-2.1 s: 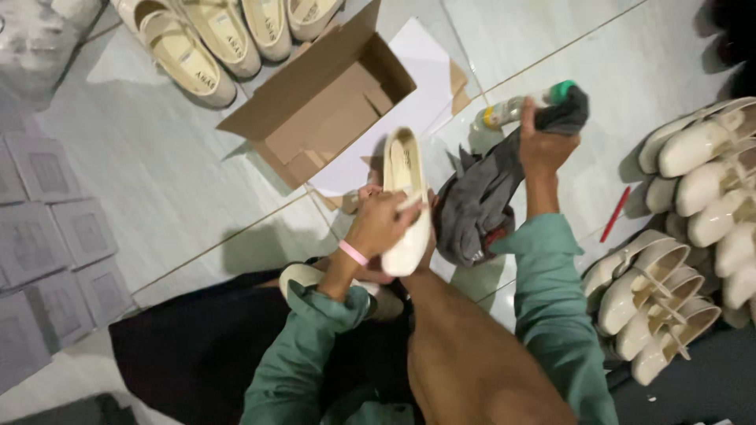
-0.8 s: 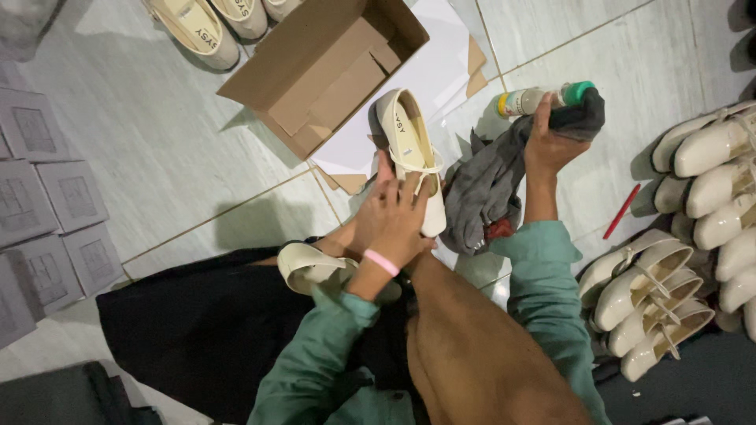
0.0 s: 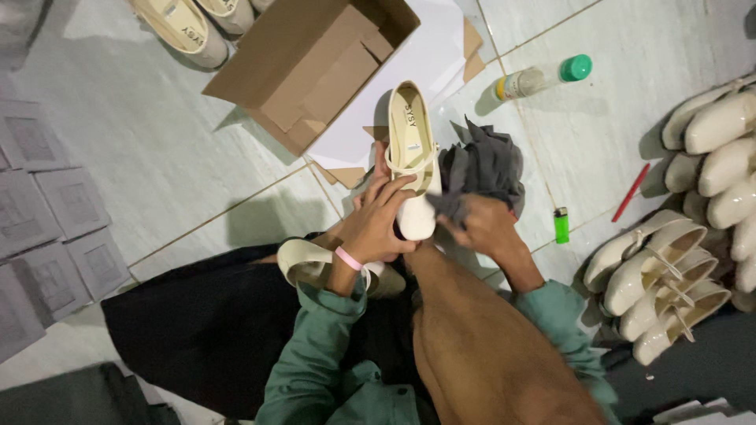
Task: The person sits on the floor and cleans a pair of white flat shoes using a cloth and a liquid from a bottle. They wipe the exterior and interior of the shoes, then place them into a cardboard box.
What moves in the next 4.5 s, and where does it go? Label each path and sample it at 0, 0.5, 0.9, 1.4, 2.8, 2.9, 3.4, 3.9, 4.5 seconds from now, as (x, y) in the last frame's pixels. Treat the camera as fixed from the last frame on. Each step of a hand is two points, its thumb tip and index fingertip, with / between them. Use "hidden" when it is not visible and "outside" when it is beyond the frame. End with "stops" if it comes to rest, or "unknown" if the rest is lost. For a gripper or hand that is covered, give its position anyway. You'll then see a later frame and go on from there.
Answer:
white flat shoe with strap: (325, 267) (325, 267) (325, 267) (325, 267) (325, 267) (325, 267) (325, 267) (325, 267) (340, 270)
dark gray cloth: (482, 175) (482, 173) (482, 177) (481, 172) (481, 176) (482, 172) (486, 172) (478, 178) (499, 168)
left hand: (415, 247)/(415, 196) (416, 247)/(416, 199) (416, 247)/(417, 198) (417, 245)/(416, 197) (413, 251)/(407, 194) (413, 250)/(406, 195) (403, 238)/(385, 174) (403, 241)/(390, 176) (370, 300)/(355, 286)
right hand: (440, 224)/(458, 216) (445, 229)/(457, 215) (452, 233)/(450, 215) (449, 231)/(452, 213) (427, 234)/(439, 213) (430, 229)/(451, 213) (458, 200)/(465, 187) (422, 237)/(438, 220) (565, 103)/(608, 91)

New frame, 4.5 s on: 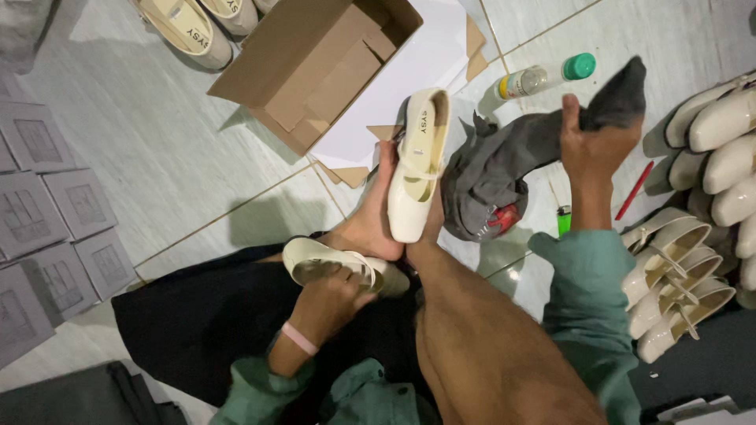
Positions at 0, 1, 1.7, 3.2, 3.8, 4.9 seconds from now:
white flat shoe with strap: (344, 267) (347, 236) (350, 219) (373, 203) (376, 202) (360, 213)
dark gray cloth: (502, 165) (507, 157) (510, 161) (484, 176) (481, 169) (482, 166)
clear plastic bottle with green cap: (545, 77) (557, 73) (613, 97) (545, 75) stops
left hand: (374, 296)/(360, 283) (343, 291)/(339, 223) (268, 251)/(345, 193) (306, 222)/(368, 188) (328, 228)/(367, 186) (379, 249)/(362, 192)
right hand: (568, 99)/(611, 86) (561, 70)/(590, 62) (617, 111)/(598, 96) (472, 189)/(484, 174) (432, 222)/(432, 203) (404, 191)/(423, 182)

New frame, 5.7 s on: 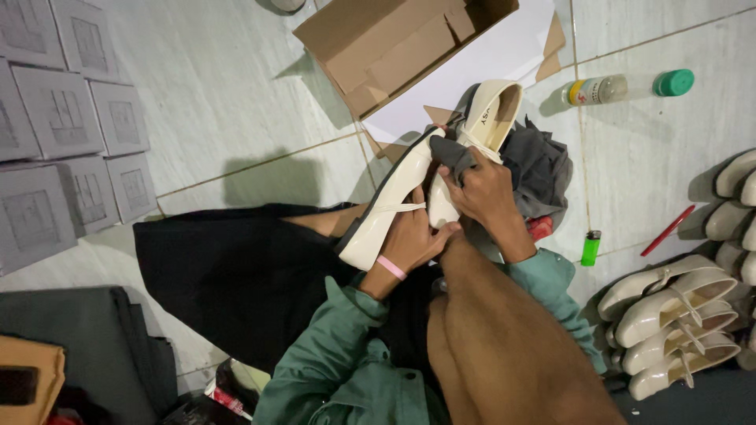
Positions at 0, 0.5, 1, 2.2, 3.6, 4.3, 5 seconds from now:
white flat shoe with strap: (390, 197) (390, 194) (377, 176) (379, 173) (368, 177) stops
dark gray cloth: (529, 169) (531, 171) (533, 165) (542, 171) (512, 184) stops
left hand: (460, 226)/(414, 175) (457, 226)/(426, 182) (315, 231)/(313, 209) (374, 242)/(375, 209) (365, 250)/(365, 226) (364, 244)/(370, 225) (365, 243)/(370, 222)
right hand: (442, 169)/(466, 174) (437, 198)/(453, 188) (446, 163)/(463, 156) (493, 169)/(502, 147) (428, 194)/(435, 183) (395, 197)/(401, 185) (387, 188)/(407, 177)

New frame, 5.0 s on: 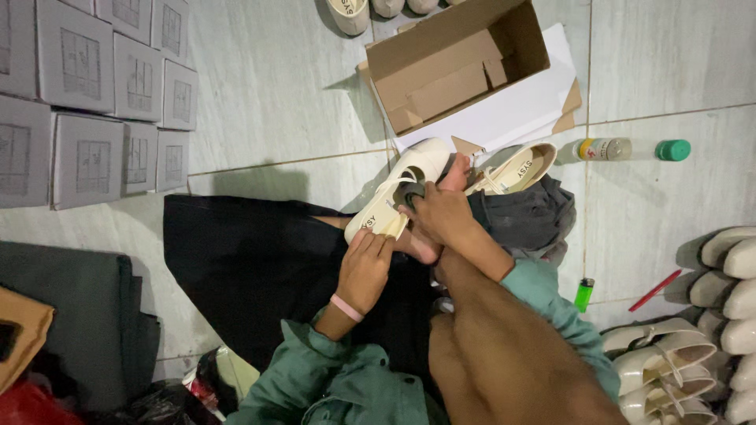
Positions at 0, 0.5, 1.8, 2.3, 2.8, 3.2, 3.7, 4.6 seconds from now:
white flat shoe with strap: (508, 177) (508, 177) (508, 177) (508, 177) (508, 177) (508, 177) (508, 177) (449, 168)
white flat shoe with strap: (399, 191) (403, 193) (424, 235) (424, 228) (435, 224) (442, 224) (432, 238) (431, 231)
dark gray cloth: (526, 218) (542, 233) (609, 260) stops
left hand: (383, 255)/(392, 236) (375, 251)/(387, 237) (380, 223)/(356, 183) (391, 246)/(359, 165) (393, 245)/(356, 176) (402, 247)/(366, 209) (392, 249)/(350, 200) (387, 242)/(357, 194)
right hand: (408, 210)/(427, 204) (546, 234)/(563, 246) (452, 263)/(445, 221) (471, 266)/(470, 207) (477, 249)/(511, 203) (517, 241)/(540, 219) (524, 196)/(528, 170) (484, 196)/(513, 153)

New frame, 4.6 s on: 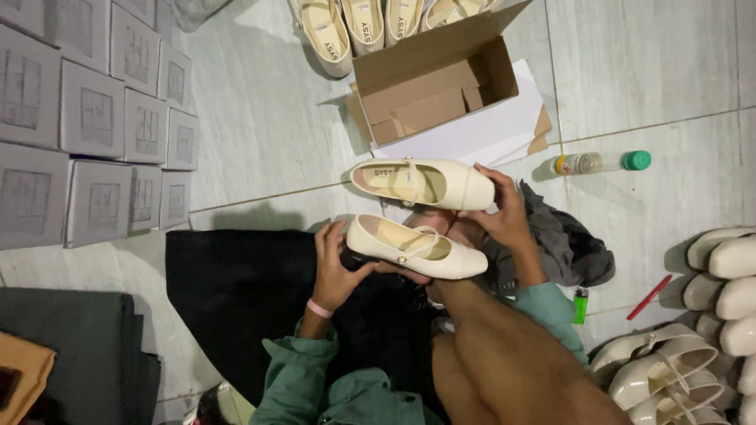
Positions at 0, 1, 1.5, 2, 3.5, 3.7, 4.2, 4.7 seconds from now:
white flat shoe with strap: (423, 184) (444, 197) (441, 202) (447, 205) (414, 226) (416, 229) (425, 232) (430, 235)
white flat shoe with strap: (415, 248) (419, 240) (419, 242) (413, 227) (400, 255) (403, 256) (435, 184) (431, 201)
left hand: (374, 263)/(343, 217) (371, 253)/(342, 210) (373, 254)/(339, 207) (437, 293)/(470, 281) (438, 279)/(443, 282) (437, 282)/(443, 286) (400, 258)/(369, 195) (384, 253)/(402, 172)
right hand: (461, 213)/(483, 171) (482, 230)/(505, 195) (486, 233)/(503, 202) (478, 240)/(494, 206) (462, 238)/(446, 255) (460, 249)/(442, 255) (489, 246)/(471, 207) (484, 249)/(457, 220)

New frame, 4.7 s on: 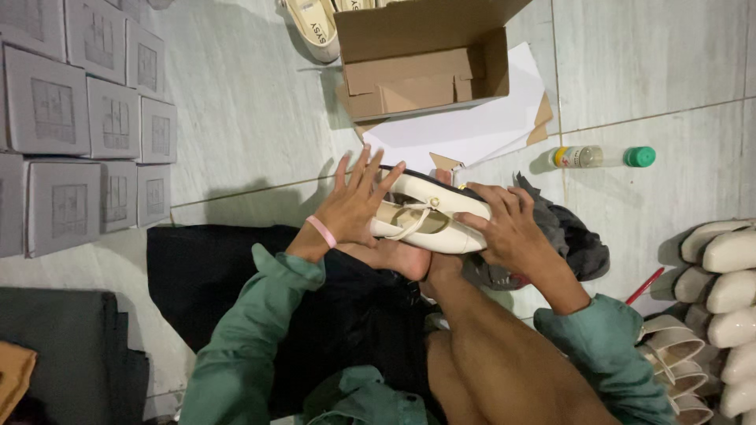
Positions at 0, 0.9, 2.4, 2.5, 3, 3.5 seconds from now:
white flat shoe with strap: (428, 231) (425, 217) (440, 86) (440, 90) (444, 87) (433, 93)
white flat shoe with strap: (430, 196) (427, 189) (448, 52) (449, 54) (451, 51) (441, 58)
left hand: (380, 249)/(399, 165) (371, 240)/(368, 164) (384, 125)/(367, 17) (382, 130)/(369, 24) (369, 119)/(371, 29) (366, 114)/(373, 47)
right hand: (484, 246)/(457, 217) (480, 232)/(487, 163) (499, 116)/(507, 29) (499, 116)/(510, 27) (505, 109)/(524, 16) (500, 109)/(512, 28)

